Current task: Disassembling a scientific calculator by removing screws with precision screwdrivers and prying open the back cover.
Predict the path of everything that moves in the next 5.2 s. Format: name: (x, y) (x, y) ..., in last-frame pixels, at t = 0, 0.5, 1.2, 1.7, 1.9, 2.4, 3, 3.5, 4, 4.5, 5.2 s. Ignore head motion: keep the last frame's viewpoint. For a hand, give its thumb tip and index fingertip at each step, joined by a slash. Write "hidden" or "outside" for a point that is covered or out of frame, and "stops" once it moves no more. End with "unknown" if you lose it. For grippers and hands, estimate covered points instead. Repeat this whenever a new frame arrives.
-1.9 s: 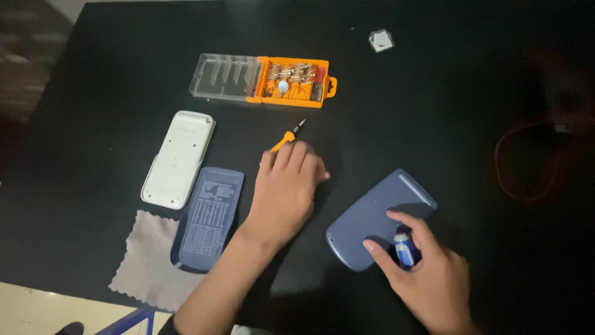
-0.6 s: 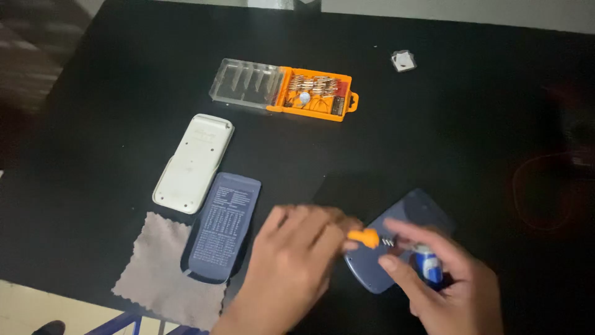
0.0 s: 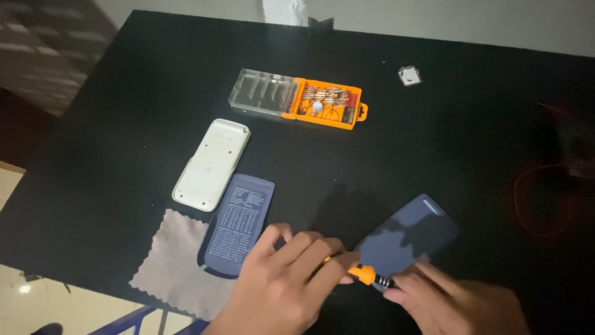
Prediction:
orange and black screwdriver handle: (359, 273) (259, 207) (332, 184) (329, 189) (329, 189) (329, 189) (329, 189) (329, 189) (329, 189) (326, 181) (338, 113)
blue and grey screwdriver: hidden hidden (387, 79) (374, 82) (382, 83) (402, 86) (428, 91) (398, 97) (371, 103) hidden hidden
small metal screwdriver bit: hidden hidden (351, 79) (341, 81) (328, 85) hidden hidden hidden hidden hidden hidden
left hand: (351, 280)/(346, 264) (243, 220)/(256, 196) (327, 187)/(328, 165) (347, 128)/(331, 90) (347, 127)/(330, 92) (344, 118)/(313, 88) (345, 110)/(316, 85) (348, 114)/(316, 89) (349, 116)/(317, 88) (341, 130)/(313, 78) (321, 133)/(314, 85)
right hand: (392, 310)/(385, 290) (486, 314)/(477, 284) (354, 83)/(360, 86) (343, 81)/(349, 85) (336, 79)/(336, 85) (334, 82)/(348, 89) (333, 88)/(341, 88) (332, 83)/(329, 90) (333, 82)/(328, 92) (332, 187)/(334, 170) (348, 116)/(354, 111)

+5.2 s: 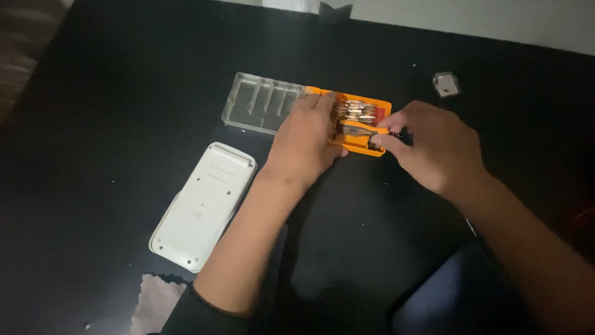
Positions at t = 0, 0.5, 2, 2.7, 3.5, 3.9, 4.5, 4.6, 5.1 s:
orange and black screwdriver handle: (363, 129) (348, 133) (362, 141) (362, 141) (362, 141) hidden hidden hidden hidden
blue and grey screwdriver: hidden (397, 141) hidden outside outside outside outside outside outside
left hand: (341, 154)/(334, 93) (330, 149)/(339, 103) (315, 116)/(307, 129) outside/(430, 316) outside/(424, 304) outside/(420, 300) outside/(417, 299) stops
right hand: (379, 139)/(385, 131) (366, 141)/(366, 129) (566, 329)/(564, 314) outside outside outside outside outside outside

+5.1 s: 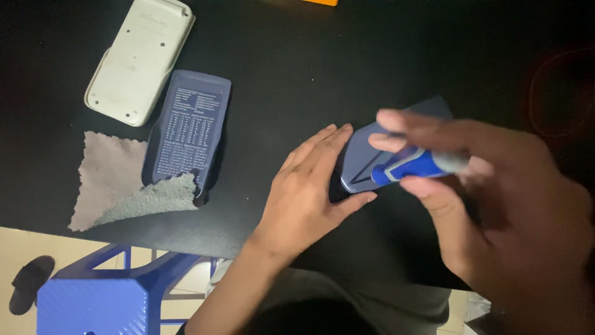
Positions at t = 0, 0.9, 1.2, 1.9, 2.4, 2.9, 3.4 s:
blue and grey screwdriver: (407, 166) (408, 161) (409, 165) (400, 167) (405, 152) (410, 155) (404, 166)
left hand: (372, 196)/(348, 131) (372, 196)/(348, 131) (373, 197)/(349, 129) (371, 197)/(348, 130) (382, 175)/(403, 132) (396, 183)/(411, 140) (407, 206)/(411, 152)
right hand: (410, 170)/(403, 124) (430, 165)/(434, 109) (417, 163)/(448, 110) (403, 163)/(442, 132) (398, 155)/(429, 133) (432, 163)/(435, 122) (398, 161)/(426, 141)

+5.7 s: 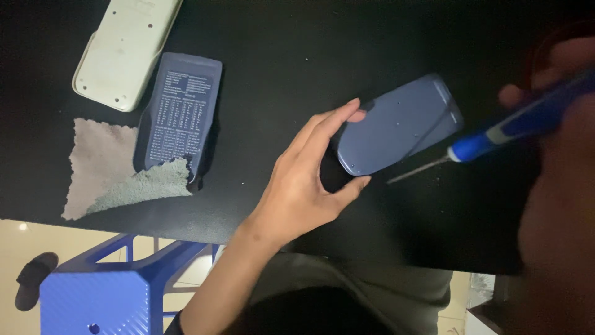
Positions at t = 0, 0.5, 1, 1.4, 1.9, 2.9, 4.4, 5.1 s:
blue and grey screwdriver: (497, 136) (499, 132) (501, 126) (497, 129) (462, 148) (469, 127) (469, 119) (479, 158)
blue-grey calculator: (399, 125) (395, 128) (377, 142) (375, 142) (374, 141) (402, 130) stops
left hand: (365, 178)/(354, 104) (354, 178)/(351, 115) (330, 190)/(327, 114) (330, 189)/(326, 118) (331, 191)/(326, 115) (461, 152)/(484, 110) (372, 165)/(412, 142) (351, 157)/(401, 143)

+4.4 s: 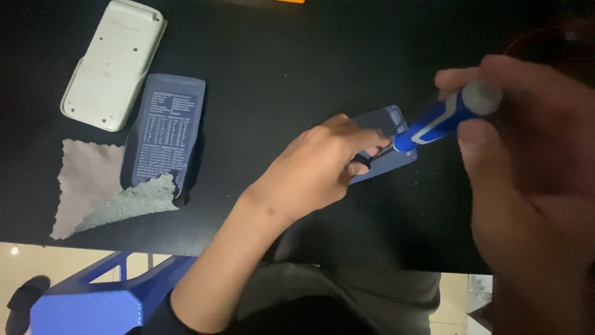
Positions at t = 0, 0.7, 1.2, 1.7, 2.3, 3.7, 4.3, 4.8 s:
blue and grey screwdriver: (432, 126) (450, 161) (459, 178) (446, 188) (447, 174) (419, 164) (416, 166) (501, 170)
blue-grey calculator: (372, 144) (372, 144) (372, 144) (372, 144) (372, 144) (356, 136) (352, 138) (355, 141)
left hand: (353, 172)/(388, 148) (334, 165)/(379, 150) (358, 149)/(377, 161) (319, 110)/(342, 89) (295, 25)/(294, 7) (321, 196)/(275, 126) (317, 191)/(291, 130) (314, 195)/(290, 133)

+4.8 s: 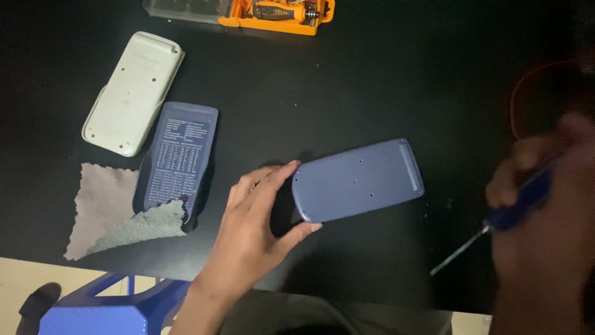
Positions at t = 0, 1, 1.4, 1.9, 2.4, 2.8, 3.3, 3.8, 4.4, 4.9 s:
blue and grey screwdriver: (511, 210) (484, 118) (477, 119) (476, 96) (470, 95) (493, 94) (477, 96) (479, 106) (479, 102) (488, 101)
left hand: (317, 228)/(295, 165) (320, 231)/(293, 165) (323, 229)/(296, 163) (320, 227)/(292, 160) (321, 227)/(293, 158) (321, 225)/(293, 159) (329, 237)/(295, 153) (469, 137)/(480, 99) (479, 147)/(443, 104) (466, 136)/(480, 107)
right hand: (568, 145)/(553, 121) outside/(550, 93) outside/(548, 86) (549, 45)/(501, 52) (544, 44)/(512, 39) (575, 41)/(515, 53) (558, 48)/(497, 72) (537, 62)/(494, 64) (466, 100)/(479, 41) (482, 111)/(483, 30)

